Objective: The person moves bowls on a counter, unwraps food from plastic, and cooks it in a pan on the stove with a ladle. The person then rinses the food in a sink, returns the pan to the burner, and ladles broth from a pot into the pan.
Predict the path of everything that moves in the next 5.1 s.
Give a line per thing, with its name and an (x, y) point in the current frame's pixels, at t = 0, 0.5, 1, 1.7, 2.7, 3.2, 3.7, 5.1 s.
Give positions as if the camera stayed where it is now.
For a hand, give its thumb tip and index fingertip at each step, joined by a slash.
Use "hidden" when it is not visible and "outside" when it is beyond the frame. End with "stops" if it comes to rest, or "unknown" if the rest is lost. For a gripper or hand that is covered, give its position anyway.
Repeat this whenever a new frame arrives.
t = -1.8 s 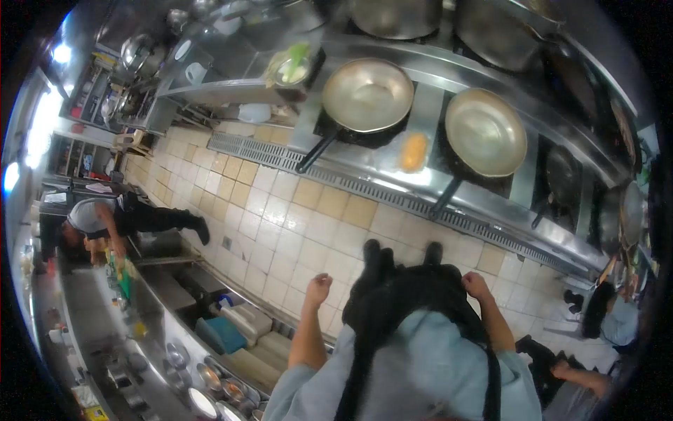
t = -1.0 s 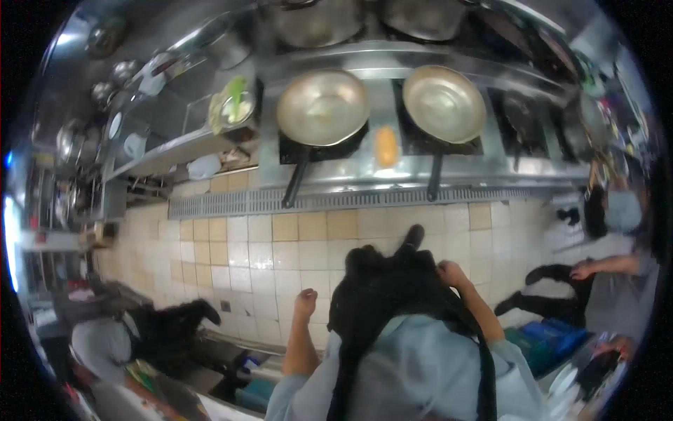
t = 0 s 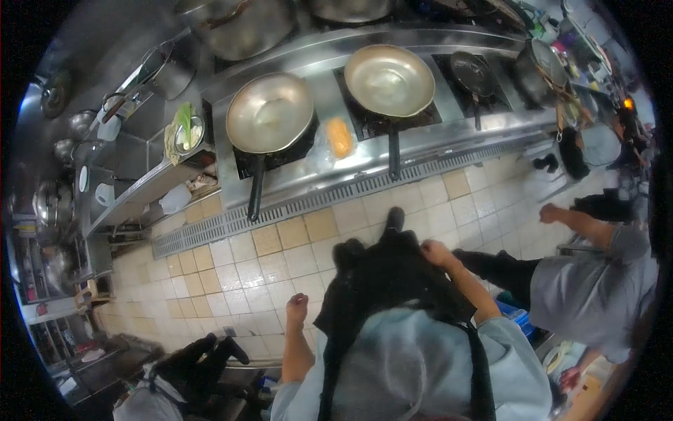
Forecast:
left hand: (307, 297)/(303, 296) (308, 294)/(305, 292) (308, 291)/(304, 289) (307, 289)/(302, 287) (334, 200)/(341, 202) (394, 150)/(391, 152) (400, 152)/(401, 159) (251, 192)/(244, 192)

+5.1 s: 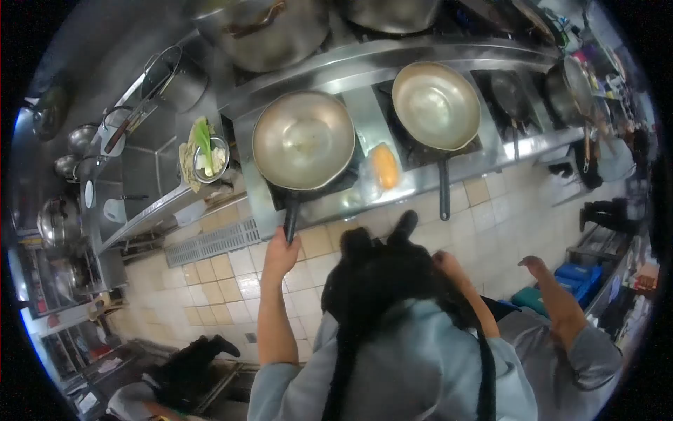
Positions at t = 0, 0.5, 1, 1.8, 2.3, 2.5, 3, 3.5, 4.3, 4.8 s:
bundle of yellow noodles: (385, 166) (385, 166) (385, 166) (385, 166) (386, 165) (387, 165) (387, 166) (388, 239) (364, 211) (397, 286)
clear plastic bag: (375, 176) (375, 176) (375, 176) (375, 176) (379, 176) (380, 176) (381, 181) (394, 220) (382, 226) (379, 256)
left hand: (299, 237)/(289, 234) (301, 238)/(294, 230) (310, 307)/(313, 305) (367, 206)/(356, 192) (375, 187)/(370, 181) (378, 185)/(372, 181) (380, 187)/(377, 181) (400, 203)/(398, 197) (352, 236)/(361, 239) (349, 318)/(357, 309)
right hand: (434, 259)/(435, 260) (437, 258)/(438, 259) (430, 257)/(432, 259) (437, 270)/(438, 270) (461, 273)/(457, 273) (474, 253)/(469, 251) (458, 244)/(454, 240) (406, 212)/(401, 204) (398, 216)/(397, 215) (392, 238)/(378, 229)

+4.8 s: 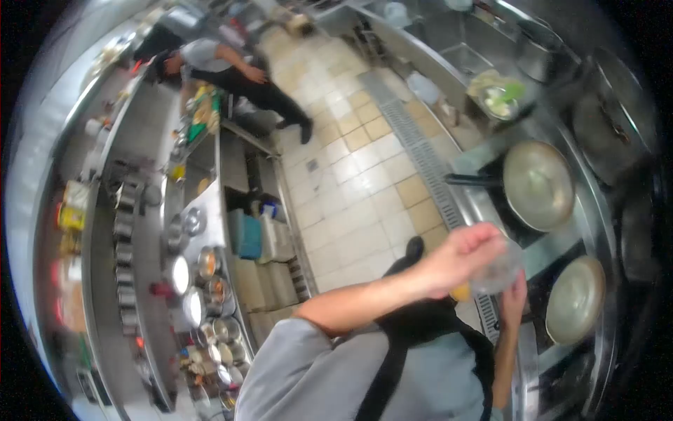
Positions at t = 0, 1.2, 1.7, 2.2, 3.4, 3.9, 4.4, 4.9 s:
bundle of yellow noodles: (462, 290) (313, 132) (292, 108) (294, 110) hidden hidden (290, 54) (270, 46)
clear plastic bag: (493, 267) (309, 155) (302, 112) (304, 110) (277, 74) (287, 64) (295, 57) (279, 43)
left hand: (499, 242)/(503, 247) (274, 119)/(277, 117) (285, 94)/(286, 96) (287, 94)/(289, 98) (265, 59)/(268, 61) (281, 49)/(283, 52) (278, 50)/(280, 51) (265, 32)/(268, 32)
right hand: (505, 276)/(507, 263) (319, 129)/(324, 123) (296, 93)/(291, 83) (287, 78)/(284, 77) (265, 60)/(264, 61) (275, 52)/(276, 54) (281, 50)/(283, 50) (266, 31)/(269, 33)

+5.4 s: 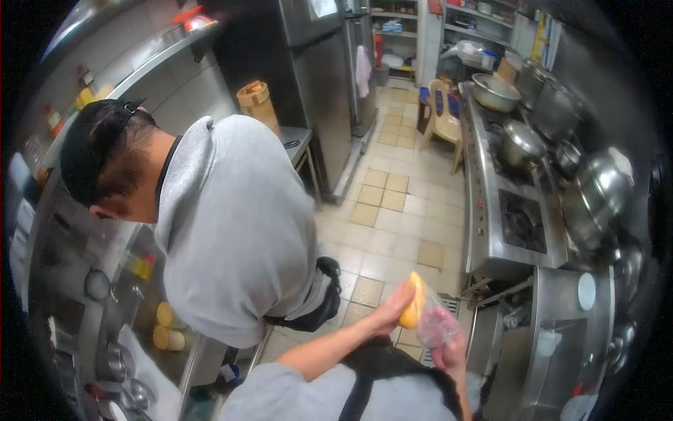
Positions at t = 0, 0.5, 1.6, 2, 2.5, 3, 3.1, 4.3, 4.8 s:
bundle of yellow noodles: (412, 301) (444, 229) (432, 133) (398, 110) (375, 104) (355, 101) (352, 107) (346, 118) (361, 122)
clear plastic bag: (431, 318) (454, 242) (438, 141) (403, 115) (378, 108) (358, 100) (355, 106) (326, 126) hidden
left hand: (414, 289)/(421, 287) (441, 208)/(445, 203) (427, 120)/(427, 118) (392, 104)/(392, 103) (370, 101)/(371, 104) (344, 98)/(346, 98) (343, 101)/(348, 100) (317, 127)/(320, 127) (297, 200)/(297, 206)
right hand: (444, 324)/(441, 308) (459, 240)/(454, 238) (432, 146)/(425, 146) (398, 117)/(396, 118) (371, 108)/(373, 111) (359, 102)/(361, 106) (354, 109)/(358, 113) (346, 114)/(347, 113) (361, 117)/(362, 119)

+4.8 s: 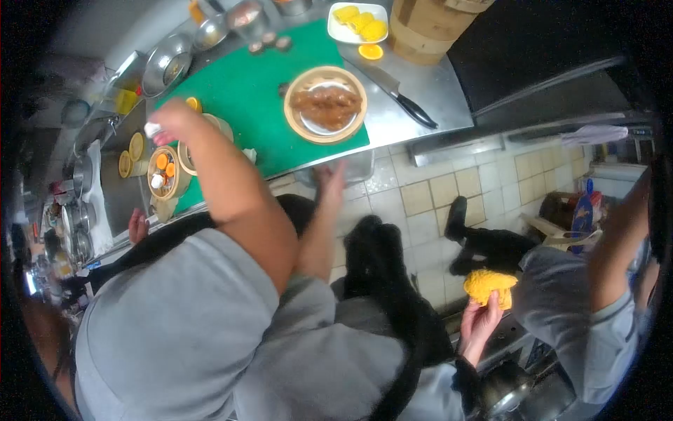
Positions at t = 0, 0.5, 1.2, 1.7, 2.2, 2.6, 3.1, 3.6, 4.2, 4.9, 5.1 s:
bundle of yellow noodles: (490, 288) (477, 264) (412, 302) (315, 331) (216, 345) (178, 332) (142, 313) (126, 315) (119, 310) (117, 345) (118, 353)
left hand: (346, 169)/(343, 166) (336, 165)/(323, 163) (324, 391)/(317, 387) (265, 390)/(260, 384) (264, 401)/(264, 397) (226, 394)/(227, 390) (246, 390)/(246, 388) (198, 380)/(200, 378) (175, 385)/(178, 384) (179, 365)/(182, 363) (174, 376)/(178, 376)
right hand: (497, 295)/(501, 280) (483, 278)/(485, 262) (418, 359)/(411, 344) (300, 383)/(293, 369) (198, 382)/(194, 374) (161, 363)/(160, 358) (128, 338)/(129, 335) (119, 338)/(120, 335) (112, 329)/(113, 327) (112, 359)/(113, 359) (114, 366)/(115, 366)

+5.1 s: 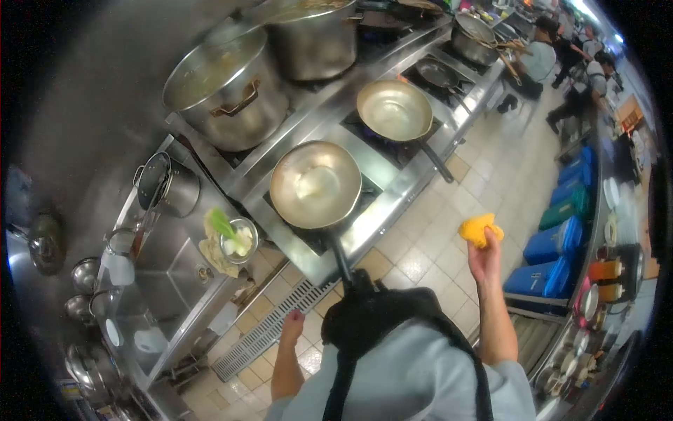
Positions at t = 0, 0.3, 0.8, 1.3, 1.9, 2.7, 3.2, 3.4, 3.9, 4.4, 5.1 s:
bundle of yellow noodles: (481, 230) (458, 163) (408, 116) (393, 116) (397, 107) (391, 116) stops
long steel ladle with wooden handle: (149, 206) (149, 206) (149, 206) (149, 206) (149, 206) (151, 214) (146, 212) (120, 246) (300, 122) (443, 88) (442, 135)
left hand: (303, 317)/(299, 314) (298, 312)/(295, 309) (383, 344)/(378, 343) (379, 338)/(377, 338) (339, 337)/(337, 337) (138, 231)/(127, 229) (139, 236)/(134, 243) (132, 251)/(131, 258) (426, 164)/(425, 167) (432, 158)/(426, 162) (431, 172)/(420, 175)
right hand: (489, 230)/(485, 222) (466, 154)/(460, 149) (416, 110)/(409, 103) (400, 101)/(389, 92) (405, 84)/(398, 76) (432, 119)/(428, 116) (436, 150)/(433, 144) (427, 142)/(423, 136) (438, 138)/(418, 119) (483, 114)/(476, 107) (470, 138)/(464, 136)

